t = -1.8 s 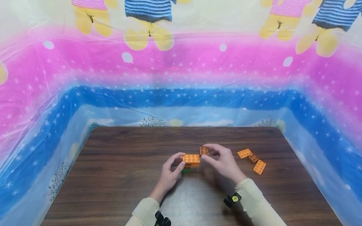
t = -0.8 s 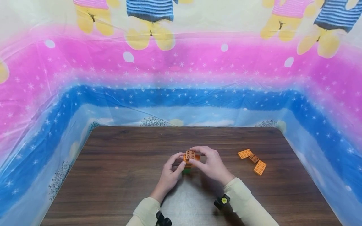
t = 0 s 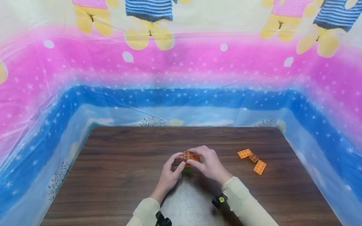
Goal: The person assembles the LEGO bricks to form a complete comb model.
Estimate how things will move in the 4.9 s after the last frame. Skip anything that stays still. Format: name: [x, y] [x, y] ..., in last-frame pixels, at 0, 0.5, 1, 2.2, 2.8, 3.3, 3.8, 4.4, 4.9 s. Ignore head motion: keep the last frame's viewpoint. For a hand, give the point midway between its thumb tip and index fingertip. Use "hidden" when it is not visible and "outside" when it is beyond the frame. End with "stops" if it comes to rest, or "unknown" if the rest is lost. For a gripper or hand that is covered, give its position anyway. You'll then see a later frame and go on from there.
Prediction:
right hand: [184, 154] [184, 154] [184, 154] [184, 154] [184, 154] [192, 153] [207, 156] [227, 158] [241, 160]

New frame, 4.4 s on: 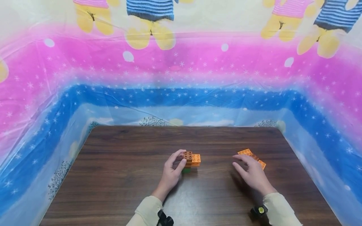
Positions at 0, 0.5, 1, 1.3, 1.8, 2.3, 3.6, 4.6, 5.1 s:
flat orange 2x4 plate: [262, 165] [262, 165] [258, 167] [260, 168] [259, 167] [256, 168] [252, 168] [237, 163] [229, 160]
right hand: [227, 158] [241, 160] [250, 161] [254, 162] [252, 163] [248, 166] [244, 165] [229, 161] [222, 158]

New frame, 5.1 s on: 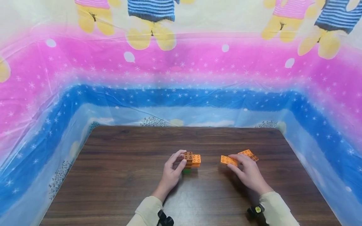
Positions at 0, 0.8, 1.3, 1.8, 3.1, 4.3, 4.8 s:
flat orange 2x4 plate: [229, 161] [211, 155] [201, 152] [195, 155] stops
right hand: [222, 159] [205, 153] [196, 151] [190, 152] [188, 152] stops

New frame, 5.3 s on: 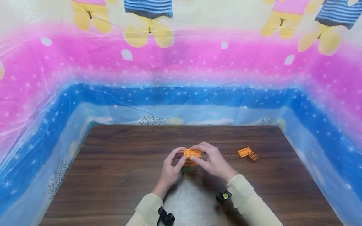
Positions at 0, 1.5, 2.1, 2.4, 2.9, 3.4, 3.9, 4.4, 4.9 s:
small brown square brick: [254, 156] [254, 156] [254, 156] [254, 156] [254, 156] [254, 156] [252, 158] [250, 159] [240, 157]
right hand: [186, 152] [213, 149] [229, 153] [236, 153] [243, 154] [243, 155] [244, 156] [242, 157] [233, 155]

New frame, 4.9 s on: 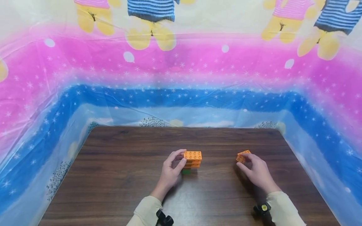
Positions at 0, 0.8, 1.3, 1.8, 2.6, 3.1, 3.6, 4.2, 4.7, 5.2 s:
small brown square brick: [241, 159] [226, 157] [219, 155] [212, 151] [201, 149] [193, 151] [189, 152] stops
right hand: [233, 158] [219, 155] [213, 154] [207, 150] [196, 148] [189, 149] [185, 151] stops

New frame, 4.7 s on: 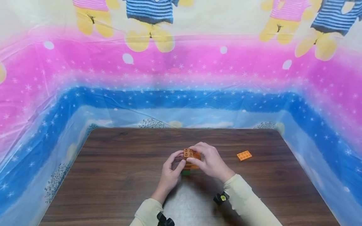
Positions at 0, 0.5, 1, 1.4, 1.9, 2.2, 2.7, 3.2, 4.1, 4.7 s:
right hand: [184, 152] [184, 153] [184, 152] [185, 152] [185, 151] [185, 151] [198, 150] [214, 151] [234, 152] [237, 153]

